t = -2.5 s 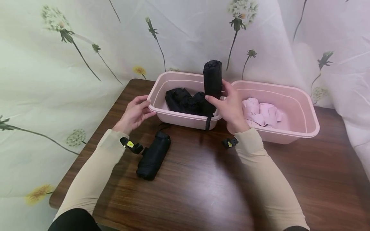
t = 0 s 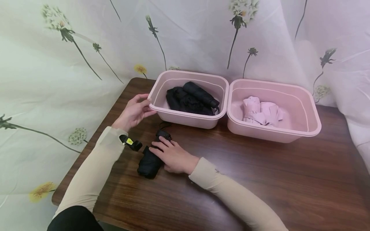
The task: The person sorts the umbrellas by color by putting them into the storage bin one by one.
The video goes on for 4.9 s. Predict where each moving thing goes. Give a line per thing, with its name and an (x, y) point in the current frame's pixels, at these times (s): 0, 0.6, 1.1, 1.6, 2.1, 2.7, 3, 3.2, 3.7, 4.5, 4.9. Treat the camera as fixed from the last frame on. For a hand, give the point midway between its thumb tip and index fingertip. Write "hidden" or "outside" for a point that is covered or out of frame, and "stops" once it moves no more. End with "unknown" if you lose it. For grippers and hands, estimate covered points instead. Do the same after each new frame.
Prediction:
short black folded umbrella: (154, 155) (157, 158) (163, 165) (166, 168) (166, 168) (169, 162) (170, 156) (172, 149) (180, 122) (205, 82) (202, 81)
right hand: (149, 155) (149, 154) (160, 161) (163, 166) (163, 165) (165, 161) (167, 153) (168, 148) (175, 129) (193, 88) (194, 85)

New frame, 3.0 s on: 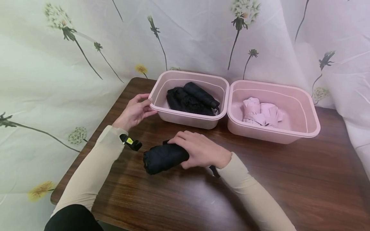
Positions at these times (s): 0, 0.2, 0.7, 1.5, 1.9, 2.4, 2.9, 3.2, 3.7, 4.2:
short black folded umbrella: (170, 156) (172, 148) (181, 122) (206, 82) (203, 81) (194, 82) (190, 83) (184, 86) (179, 105) (178, 105)
right hand: (168, 153) (169, 147) (177, 129) (195, 88) (195, 85) (185, 86) (182, 86) (182, 89) (185, 98) unknown

